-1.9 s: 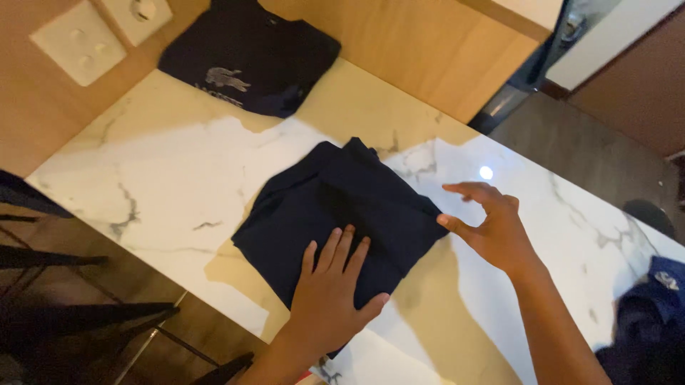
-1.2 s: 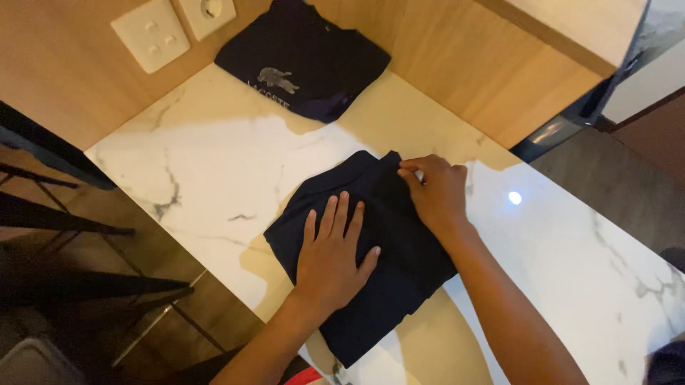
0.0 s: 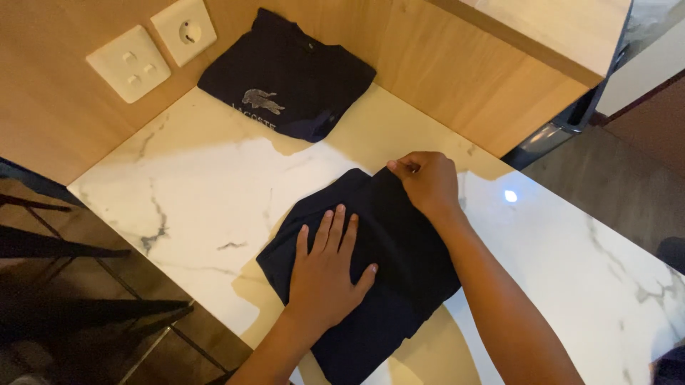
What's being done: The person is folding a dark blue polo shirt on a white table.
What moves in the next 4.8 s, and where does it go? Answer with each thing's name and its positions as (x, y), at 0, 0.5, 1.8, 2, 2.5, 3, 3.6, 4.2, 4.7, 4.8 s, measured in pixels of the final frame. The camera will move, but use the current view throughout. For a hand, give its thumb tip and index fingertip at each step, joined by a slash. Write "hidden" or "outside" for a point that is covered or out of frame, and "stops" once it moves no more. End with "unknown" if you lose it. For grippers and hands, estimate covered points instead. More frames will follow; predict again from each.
dark blue polo shirt: (362, 267) (365, 270) (357, 268) (360, 263) (365, 258) (366, 261) (375, 261) stops
left hand: (373, 266)/(351, 215) (373, 267)/(352, 215) (372, 269)/(355, 217) (390, 294)/(381, 240) (407, 318)/(400, 255) (408, 318)/(401, 256) (410, 327)/(407, 264) (378, 310)/(359, 249) (375, 284)/(355, 228) (373, 283)/(349, 227)
right hand: (390, 164)/(400, 165) (395, 168)/(406, 168) (402, 233)/(407, 196) (446, 239)/(449, 222) (473, 290)/(476, 278) (484, 278)/(486, 278) (436, 276)/(437, 239) (418, 277)/(414, 242) (378, 244)/(381, 202) (381, 236)/(386, 192)

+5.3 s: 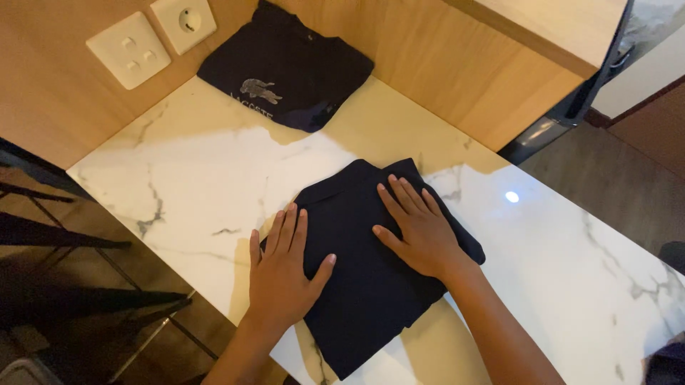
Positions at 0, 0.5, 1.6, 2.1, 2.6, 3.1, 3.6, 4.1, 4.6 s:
dark blue polo shirt: (369, 259) (372, 274) (427, 227) (400, 238) (405, 227) (398, 241) (404, 238) (403, 249) (400, 243)
left hand: (331, 258)/(298, 211) (318, 248)/(297, 206) (365, 211)/(369, 184) (332, 271)/(352, 254) (371, 249)/(381, 224) (389, 255)/(387, 214) (392, 208)/(400, 173) (391, 222)/(387, 176) (441, 232)/(458, 208)
right hand: (376, 229)/(382, 186) (381, 225)/(380, 187) (489, 230)/(513, 203) (436, 302)/(434, 270) (413, 245)/(416, 213) (399, 257)/(396, 223) (400, 216)/(415, 179) (469, 248)/(474, 223) (495, 278)/(484, 256)

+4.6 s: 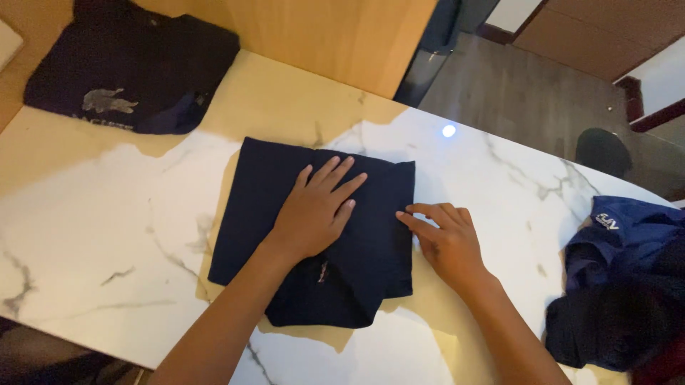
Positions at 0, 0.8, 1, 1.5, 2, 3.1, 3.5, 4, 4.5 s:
left hand: (351, 205)/(362, 176) (351, 209)/(358, 177) (355, 210)/(358, 177) (358, 216)/(366, 178) (359, 217)/(367, 177) (365, 219)/(368, 160) (311, 221)/(304, 178) (277, 242)/(256, 192) (294, 274)/(280, 225)
right hand: (418, 230)/(401, 214) (421, 228)/(415, 228) (432, 234)/(416, 229) (423, 204)/(402, 191) (430, 188)/(409, 179) (382, 225)/(387, 178) (394, 228)/(400, 180) (336, 227)/(324, 190) (308, 224)/(288, 196)

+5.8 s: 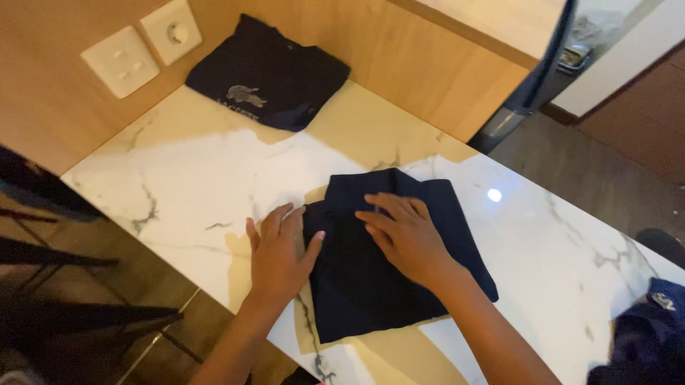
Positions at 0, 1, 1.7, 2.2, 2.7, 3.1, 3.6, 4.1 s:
dark blue polo shirt: (394, 255) (384, 248) (390, 250) (392, 243) (383, 243) (386, 240) stops
left hand: (319, 233)/(301, 206) (338, 282)/(332, 266) (302, 210)/(297, 207) (326, 258)/(308, 268) (322, 262)/(303, 274) (318, 272)/(302, 286) (365, 248)/(348, 195) (381, 247)/(366, 194)
right hand: (371, 233)/(362, 215) (304, 198)/(307, 201) (353, 239)/(347, 203) (313, 207)/(303, 195) (309, 205)/(301, 190) (320, 203)/(315, 194) (399, 220)/(406, 178) (418, 223)/(430, 183)

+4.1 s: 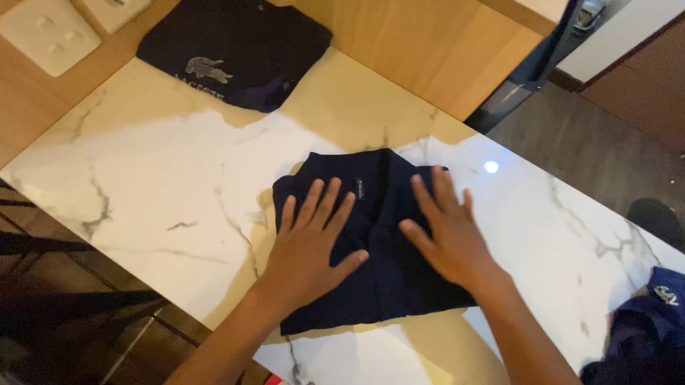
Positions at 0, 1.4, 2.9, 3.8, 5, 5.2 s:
dark blue polo shirt: (369, 240) (373, 248) (360, 238) (352, 241) (370, 241) (370, 241)
left hand: (365, 254)/(348, 193) (327, 346)/(291, 252) (287, 307)/(276, 313) (324, 296)/(302, 246) (325, 284)/(300, 231) (318, 285)/(301, 232)
right hand: (407, 222)/(423, 176) (387, 273)/(391, 224) (293, 243)/(283, 248) (333, 262)/(327, 219) (355, 272)/(360, 221) (339, 289)/(333, 244)

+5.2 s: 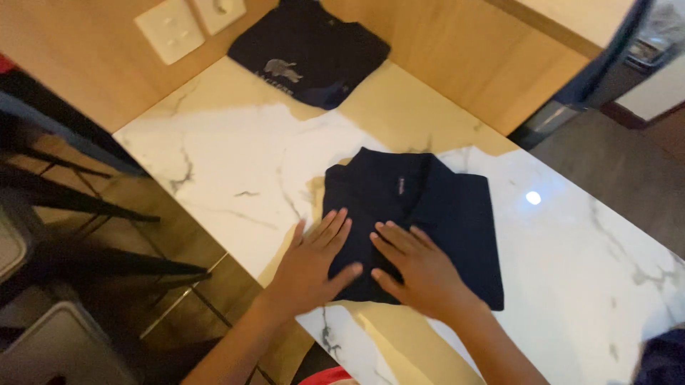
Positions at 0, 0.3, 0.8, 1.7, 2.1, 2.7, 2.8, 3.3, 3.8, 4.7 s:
dark blue polo shirt: (410, 231) (410, 231) (410, 231) (410, 231) (410, 231) (408, 243) (408, 246) (411, 250) (413, 245) (400, 228)
left hand: (356, 266)/(345, 217) (347, 213)/(349, 179) (344, 214)/(351, 180) (368, 258)/(366, 220) (384, 265)/(382, 219) (367, 255)/(330, 207) (367, 261)/(330, 208) (370, 266)/(348, 222) (368, 252)/(356, 209) (353, 209)/(352, 158)
right hand: (374, 274)/(372, 232) (354, 262)/(351, 220) (352, 283)/(349, 242) (419, 282)/(419, 239) (441, 275)/(443, 240) (451, 262)/(474, 222) (450, 264)/(473, 224) (453, 271)/(463, 237) (436, 257)/(454, 226) (418, 220)/(440, 193)

